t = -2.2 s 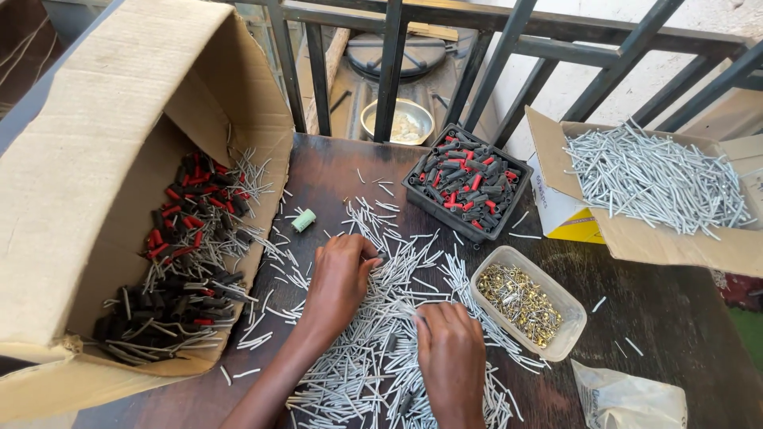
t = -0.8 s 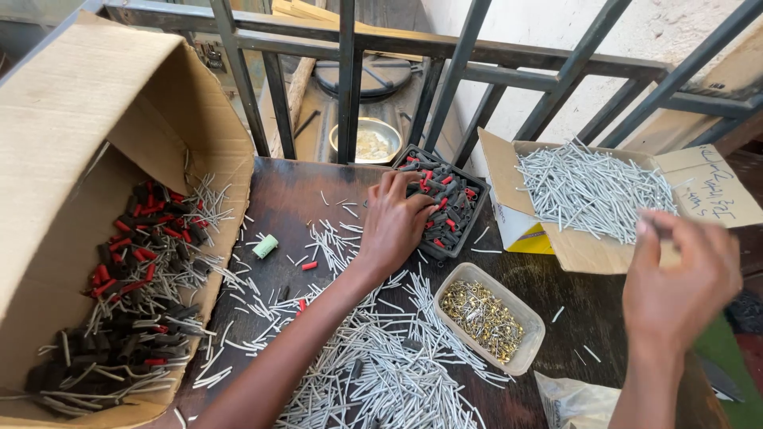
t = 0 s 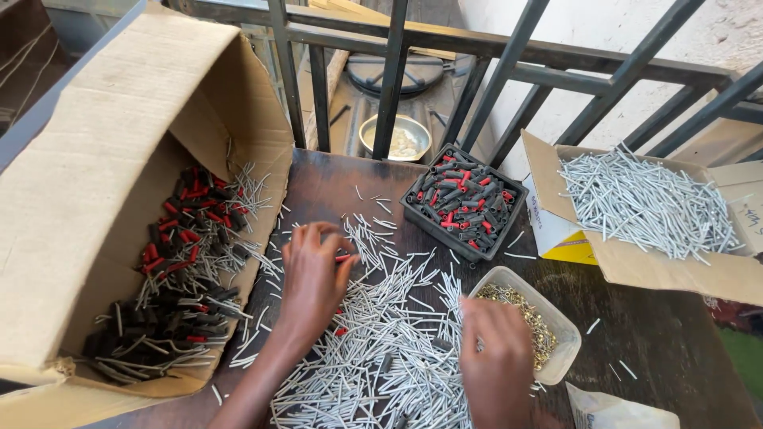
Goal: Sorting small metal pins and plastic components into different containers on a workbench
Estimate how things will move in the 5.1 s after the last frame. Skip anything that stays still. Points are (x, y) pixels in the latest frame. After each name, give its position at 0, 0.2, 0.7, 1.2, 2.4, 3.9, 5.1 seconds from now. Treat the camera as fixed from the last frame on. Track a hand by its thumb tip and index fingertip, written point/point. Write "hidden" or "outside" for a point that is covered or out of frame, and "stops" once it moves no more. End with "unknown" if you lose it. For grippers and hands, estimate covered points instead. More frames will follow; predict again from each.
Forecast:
small bunch of grey pins: hidden hidden (454, 359) (462, 382) (647, 233) hidden hidden
left hand: (357, 260)/(351, 251) (349, 293)/(343, 277) (345, 302)/(345, 293) (359, 295)/(355, 288) (447, 195)/(448, 183) (415, 283)/(407, 271) (334, 293)/(329, 283)
right hand: (476, 310)/(463, 299) (442, 351)/(444, 327) (443, 370)/(449, 345) (457, 391)/(461, 377) (642, 239)/(640, 229) (540, 359)/(539, 348) (407, 383)/(423, 349)

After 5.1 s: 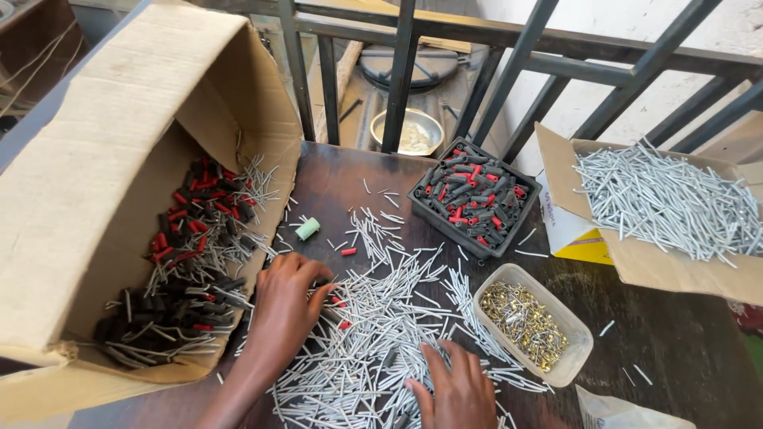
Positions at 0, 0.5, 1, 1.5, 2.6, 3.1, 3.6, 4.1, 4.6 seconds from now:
red plastic sleeve: (348, 251) (362, 264) (377, 279) (404, 274) hidden hidden hidden hidden hidden
small bunch of grey pins: hidden (456, 363) (455, 375) (459, 391) (680, 206) hidden hidden hidden hidden
small bunch of grey pins: hidden hidden hidden hidden hidden hidden (424, 361) (437, 356) (450, 362)
left hand: (333, 287)/(329, 278) (350, 258)/(345, 255) (377, 280)/(376, 277) (407, 275)/(402, 273) (401, 200)/(395, 191) (383, 346)/(372, 336) (393, 373)/(386, 358) (392, 364)/(385, 353) (403, 355)/(397, 341)
right hand: (406, 380)/(423, 346) (453, 367)/(453, 354) (452, 380)/(466, 345) (470, 400)/(457, 392) (674, 203)/(687, 208) (471, 309)/(467, 299) (421, 373)/(422, 347) (436, 362)/(444, 346) (453, 371)/(456, 348)

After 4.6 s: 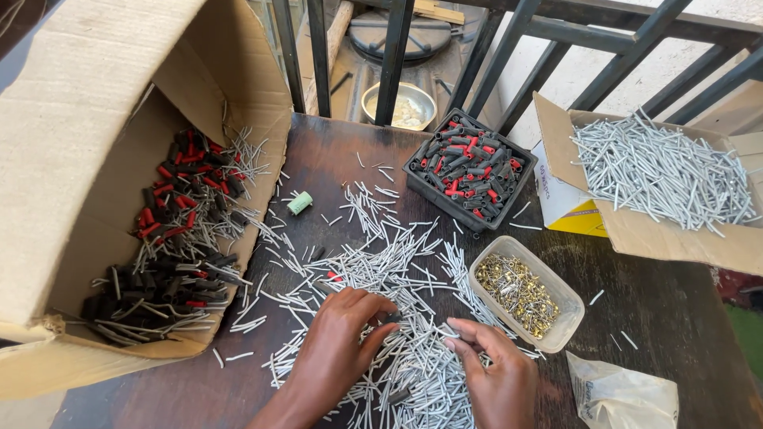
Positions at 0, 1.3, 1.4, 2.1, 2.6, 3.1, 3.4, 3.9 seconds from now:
black plastic sleeve: (390, 318) (454, 160) hidden hidden hidden hidden hidden hidden
small bunch of grey pins: (446, 332) (719, 182) (708, 172) hidden hidden hidden hidden hidden
left hand: (400, 327)/(394, 313) (460, 162)/(455, 154) (474, 149)/(472, 136) (428, 164)/(427, 144) (316, 295)/(328, 281) (311, 297)/(319, 287) (315, 296)/(320, 289) (324, 291)/(331, 280)
right hand: (449, 341)/(452, 319) (719, 190)/(714, 182) (710, 177)/(712, 170) (565, 296)/(554, 282) (352, 299)/(344, 272) (391, 323)/(364, 295) (383, 319)/(364, 297) (379, 313)/(365, 296)

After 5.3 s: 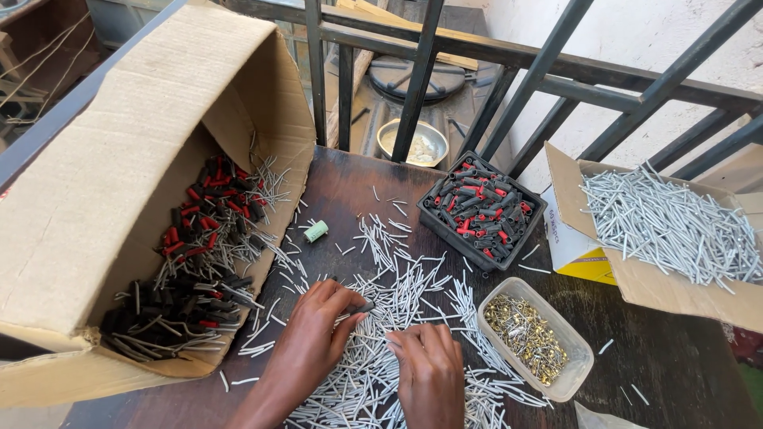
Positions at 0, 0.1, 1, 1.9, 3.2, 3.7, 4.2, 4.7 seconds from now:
black plastic sleeve: (362, 307) (363, 308) (386, 311) (489, 182) hidden hidden hidden hidden
black plastic sleeve: hidden hidden hidden hidden (335, 284) (358, 290) (382, 312) (464, 196)
small bunch of grey pins: (391, 340) (395, 341) (577, 350) (716, 218) hidden hidden hidden hidden
small bunch of grey pins: hidden hidden hidden hidden (398, 354) (431, 339) (469, 361) (716, 274)
left hand: (364, 314)/(363, 308) (366, 312)/(365, 305) (392, 318)/(387, 310) (481, 190)/(483, 181) (341, 288)/(340, 280) (367, 295)/(363, 290) (392, 319)/(391, 309) (472, 206)/(468, 194)
right hand: (391, 342)/(388, 335) (399, 342)/(394, 336) (572, 345)/(577, 341) (722, 224)/(718, 214) (396, 359)/(397, 349) (446, 352)/(448, 343) (490, 372)/(484, 371) (721, 276)/(722, 274)

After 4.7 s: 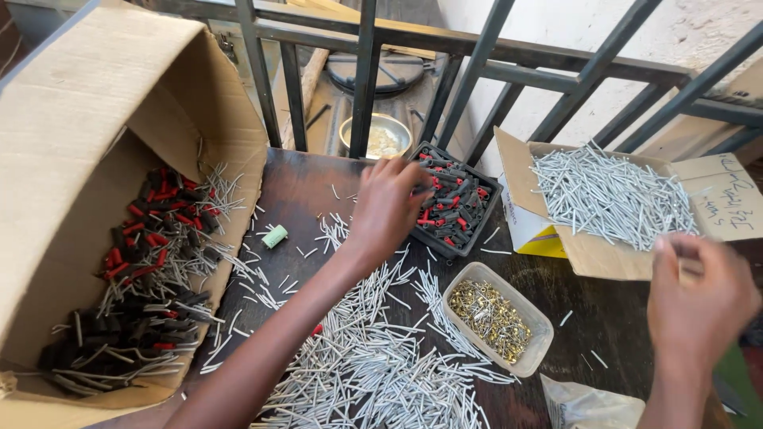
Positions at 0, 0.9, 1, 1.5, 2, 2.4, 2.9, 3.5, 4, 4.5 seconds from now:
left hand: (431, 197)/(426, 186) (291, 290)/(289, 278) (282, 312)/(282, 300) (310, 382)/(308, 360) (286, 389)/(283, 387) (239, 391)/(257, 372) (302, 385)/(300, 356) (307, 418)/(306, 408) (371, 285)/(364, 281) (371, 281)/(359, 283)
right hand: (664, 243)/(664, 241) (325, 360)/(333, 311) (306, 376)/(314, 310) (384, 358)/(381, 332) (357, 362)/(348, 351) (349, 308)/(355, 284) (331, 385)/(325, 330) (407, 339)/(398, 323) (382, 331)/(392, 307) (394, 328)/(389, 314)

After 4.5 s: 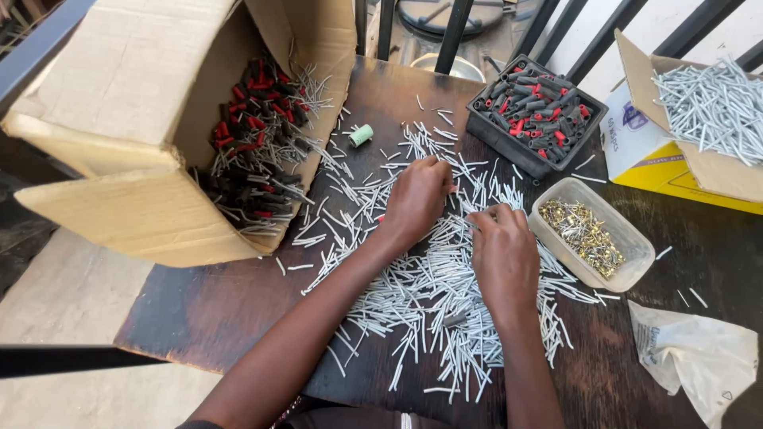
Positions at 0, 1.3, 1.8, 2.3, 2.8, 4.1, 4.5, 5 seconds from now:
small bunch of grey pins: (471, 222) (499, 205) (748, 189) outside hidden hidden hidden hidden
small bunch of grey pins: hidden hidden hidden hidden (481, 233) (522, 244) outside hidden
left hand: (454, 187)/(443, 186) (468, 170)/(464, 164) (575, 115)/(582, 95) (579, 174)/(595, 160) (438, 234)/(440, 225) (477, 189)/(468, 189) (584, 182)/(569, 178) (536, 175)/(535, 173)
right hand: (475, 234)/(470, 220) (504, 212)/(501, 207) (748, 190)/(761, 189) outside (485, 237)/(482, 226) (529, 251)/(522, 234) outside (689, 165)/(676, 155)

